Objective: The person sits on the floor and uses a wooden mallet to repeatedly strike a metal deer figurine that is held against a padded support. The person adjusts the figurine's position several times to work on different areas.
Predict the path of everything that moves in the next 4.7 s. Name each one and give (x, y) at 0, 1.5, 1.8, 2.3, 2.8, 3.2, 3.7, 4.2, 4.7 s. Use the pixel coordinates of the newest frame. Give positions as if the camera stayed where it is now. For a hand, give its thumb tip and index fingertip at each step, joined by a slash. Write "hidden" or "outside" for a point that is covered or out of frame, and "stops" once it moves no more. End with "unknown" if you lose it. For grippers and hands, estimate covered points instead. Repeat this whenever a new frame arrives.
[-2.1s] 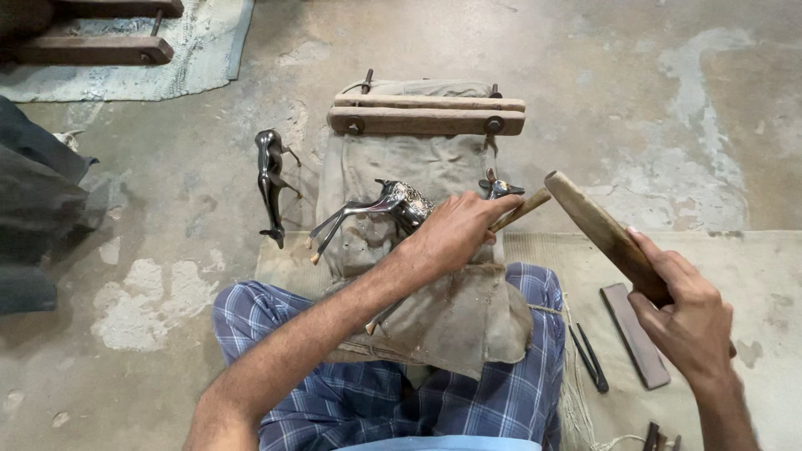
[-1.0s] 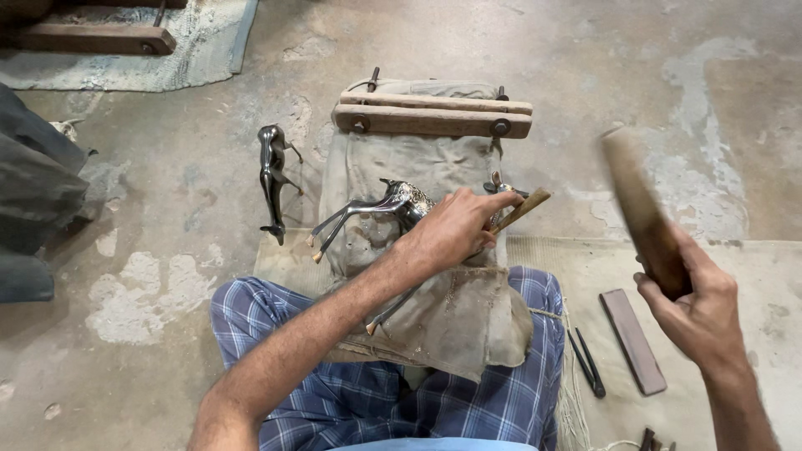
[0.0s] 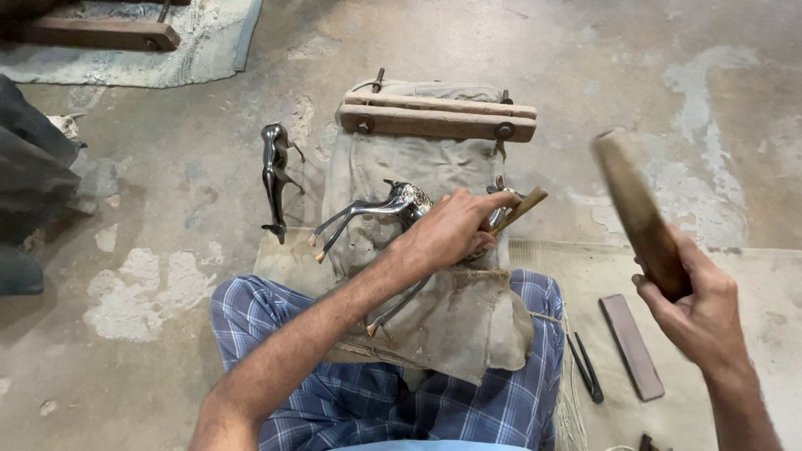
wooden mallet stick: (643, 225) (657, 212) (661, 215) (658, 206) (656, 202) (644, 224) (638, 222) (637, 218) (632, 215)
small wooden-handled chisel: (516, 213) (511, 209) (510, 211) (508, 210) (507, 212) (504, 213) (503, 215) (499, 214) (492, 210)
left hand: (492, 243)/(514, 199) (487, 241)/(507, 193) (490, 241)/(509, 194) (490, 243)/(510, 194) (485, 246)/(510, 198) (483, 246)/(506, 197) (481, 245)/(503, 196) (477, 245)/(499, 198) (475, 242)/(493, 196)
right hand: (638, 279)/(652, 218) (646, 267)/(665, 199) (644, 268)/(666, 199) (646, 264)/(665, 194) (649, 265)/(668, 196) (658, 269)/(658, 199) (658, 270)/(655, 202) (649, 262)/(651, 190) (640, 262)/(645, 193)

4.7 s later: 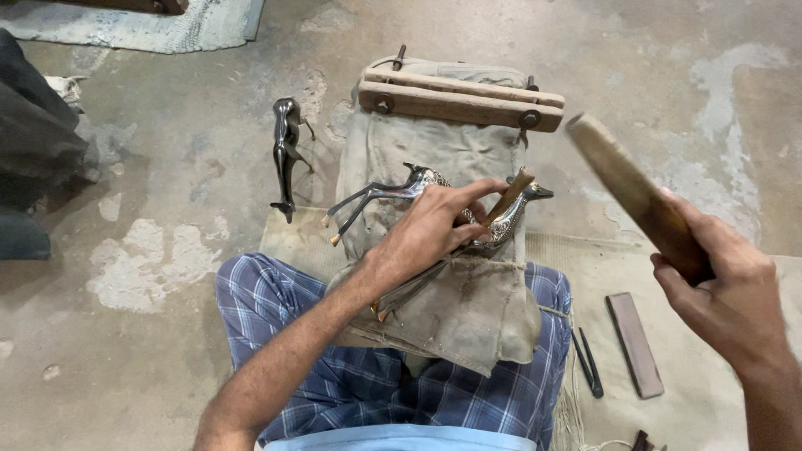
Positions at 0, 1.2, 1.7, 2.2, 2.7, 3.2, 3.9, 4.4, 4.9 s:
wooden mallet stick: (653, 213) (628, 209) (625, 205) (630, 192) (642, 185) (639, 192) (634, 199) (595, 221) (509, 229)
small wooden-handled chisel: (508, 199) (498, 194) (496, 192) (492, 194) (495, 196) (496, 196) (495, 199) (460, 200) (436, 227)
left hand: (487, 232)/(509, 185) (485, 229)/(499, 178) (480, 228)/(494, 180) (472, 229)/(487, 184) (475, 231)/(489, 183) (474, 232)/(489, 183) (478, 235)/(493, 184) (453, 241)/(454, 185) (447, 266)/(432, 215)
right hand: (655, 261)/(670, 191) (666, 258)/(640, 193) (662, 255)/(638, 190) (652, 243)/(641, 171) (646, 238)/(655, 170) (640, 252)/(648, 182) (638, 258)/(646, 181) (586, 270)/(605, 229) (507, 258)/(523, 226)

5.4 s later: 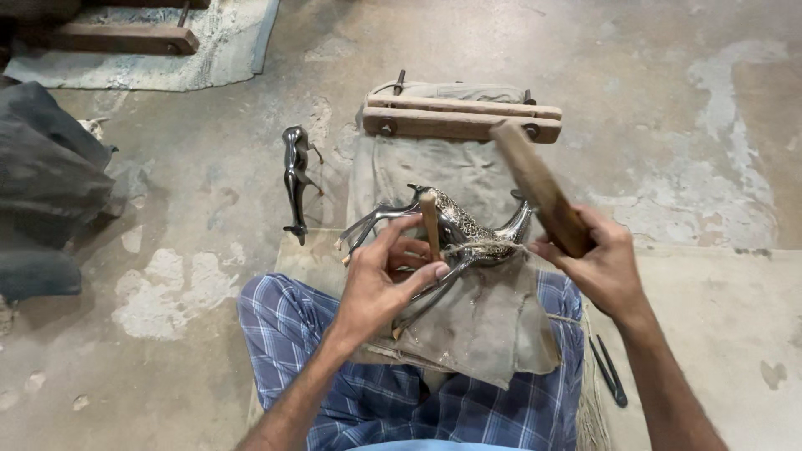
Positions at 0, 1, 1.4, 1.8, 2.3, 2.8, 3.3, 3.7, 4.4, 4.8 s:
wooden mallet stick: (551, 203) (639, 206) (620, 226) (617, 235) (618, 240) (612, 246) (547, 226) (546, 232) (571, 232) (553, 212)
small wooden-handled chisel: (432, 229) (484, 218) (483, 220) (481, 223) (484, 226) (474, 222) (345, 209) (377, 213) (383, 218) (395, 267)
engraved metal deer figurine: (460, 229) (460, 229) (460, 229) (460, 229) (460, 229) (460, 229) (460, 229) (464, 221) (467, 220) (459, 209)
left hand: (442, 268)/(426, 216) (472, 256)/(483, 206) (471, 256)/(482, 208) (469, 259)/(481, 213) (467, 262)/(482, 213) (461, 258)/(477, 209) (369, 216)/(365, 203) (391, 220)/(385, 225) (396, 221)/(386, 234) (411, 276)/(397, 294)
right hand: (534, 250)/(549, 218) (628, 253)/(649, 202) (637, 265)/(629, 205) (642, 286)/(623, 218) (644, 280)/(626, 213) (634, 294)/(626, 229) (546, 263)/(552, 220) (543, 273)/(543, 223) (552, 245)/(546, 228) (536, 221)/(530, 200)

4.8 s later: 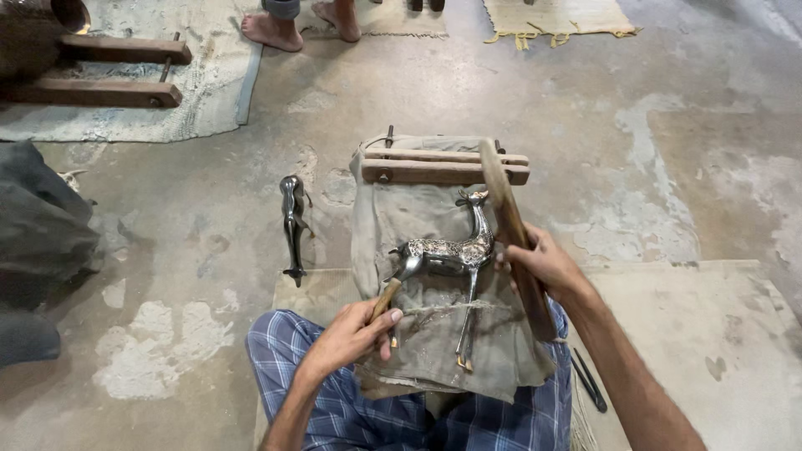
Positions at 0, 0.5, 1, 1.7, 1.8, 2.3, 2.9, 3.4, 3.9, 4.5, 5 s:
wooden mallet stick: (518, 244) (533, 289) (547, 271) (558, 230) (561, 225) (558, 232) (555, 236) (565, 224) (563, 237) (564, 248) (562, 244)
small wooden-handled chisel: (382, 304) (393, 243) (448, 241) (454, 247) (455, 247) (456, 249) (451, 252) (449, 252) (452, 252) (458, 258) (458, 258)
left hand: (399, 312)/(386, 331) (395, 244)/(400, 241) (458, 269)/(441, 225) (456, 274)/(452, 232) (457, 274)/(452, 231) (453, 275)/(453, 236) (454, 277)/(448, 231) (454, 280)/(447, 236) (451, 282)/(448, 238) (454, 285)/(457, 244) (456, 286)/(458, 245)
right hand: (504, 254)/(497, 234) (524, 321)/(510, 284) (509, 328)/(512, 313) (576, 266)/(566, 215) (584, 259)/(567, 208) (591, 262)/(564, 216) (587, 257)/(549, 212) (595, 254)/(571, 200) (590, 265)/(564, 214) (587, 278)/(561, 230) (583, 278)/(562, 223)

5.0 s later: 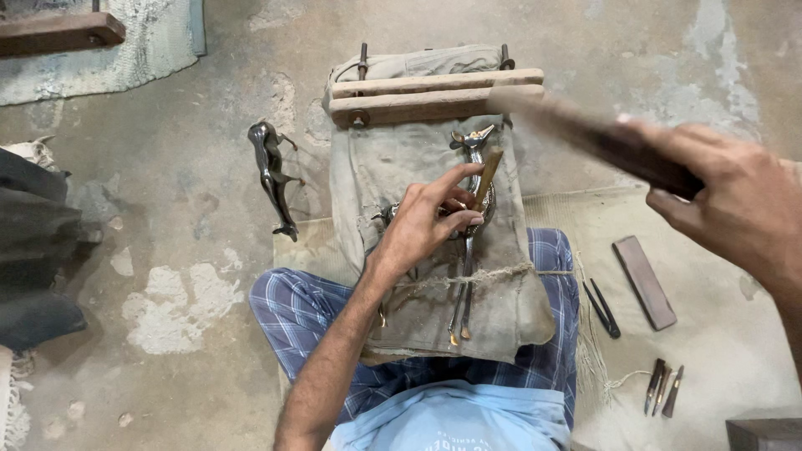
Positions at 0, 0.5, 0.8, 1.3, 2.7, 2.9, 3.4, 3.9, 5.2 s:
wooden mallet stick: (627, 153) (634, 135) (647, 151) (627, 172) (627, 159) (625, 177) (621, 182) stops
small wooden-handled chisel: (485, 183) (489, 186) (484, 183) (485, 186) (490, 193) (492, 194) (493, 196) (493, 198) (490, 206)
left hand: (483, 218)/(485, 166) (485, 223)/(486, 168) (481, 221)/(480, 168) (480, 223)/(484, 173) (482, 229)/(487, 177) (481, 230)/(487, 180) (484, 232)/(491, 182) (481, 233)/(488, 181) (479, 241)/(488, 195)
right hand: (650, 197)/(631, 123) (649, 181)/(640, 102) (668, 190)/(648, 115) (669, 204)/(633, 146) (662, 194)/(638, 128) (658, 213)/(628, 148) (657, 219)/(625, 156) (660, 221)/(628, 157) (657, 220)/(635, 154)

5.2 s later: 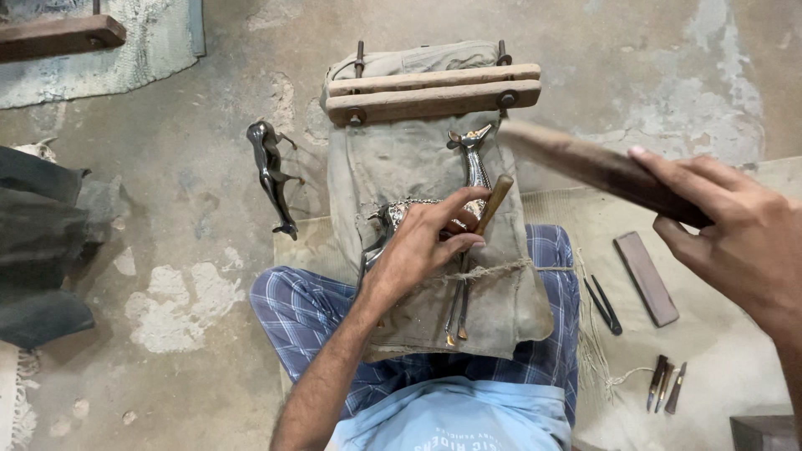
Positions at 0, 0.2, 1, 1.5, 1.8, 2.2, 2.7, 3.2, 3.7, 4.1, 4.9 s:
wooden mallet stick: (633, 182) (625, 197) (633, 198) (633, 194) (636, 196) (627, 224) (620, 166) (623, 140) (628, 170) (634, 158) (631, 183)
small wooden-handled chisel: (493, 205) (493, 206) (491, 209) (489, 208) (452, 179) (461, 166) (476, 177) (472, 175) (475, 174) (479, 174) (484, 178)
left hand: (482, 241)/(491, 194) (481, 240)/(491, 191) (481, 244)/(490, 193) (481, 246)/(485, 192) (461, 214)/(455, 166) (471, 205)/(456, 150) (470, 209)/(470, 165) (473, 207)/(467, 163) (474, 206)/(470, 160) (469, 206)/(478, 160) (469, 211)/(479, 161)
right hand: (665, 219)/(641, 152) (662, 233)/(630, 169) (668, 230)/(634, 165) (671, 228)/(638, 160) (663, 241)/(649, 172) (534, 284)/(542, 259) (609, 215)/(634, 150) (646, 192)/(633, 123) (642, 196)/(624, 131) (653, 197)/(629, 129) (647, 216)/(630, 149)

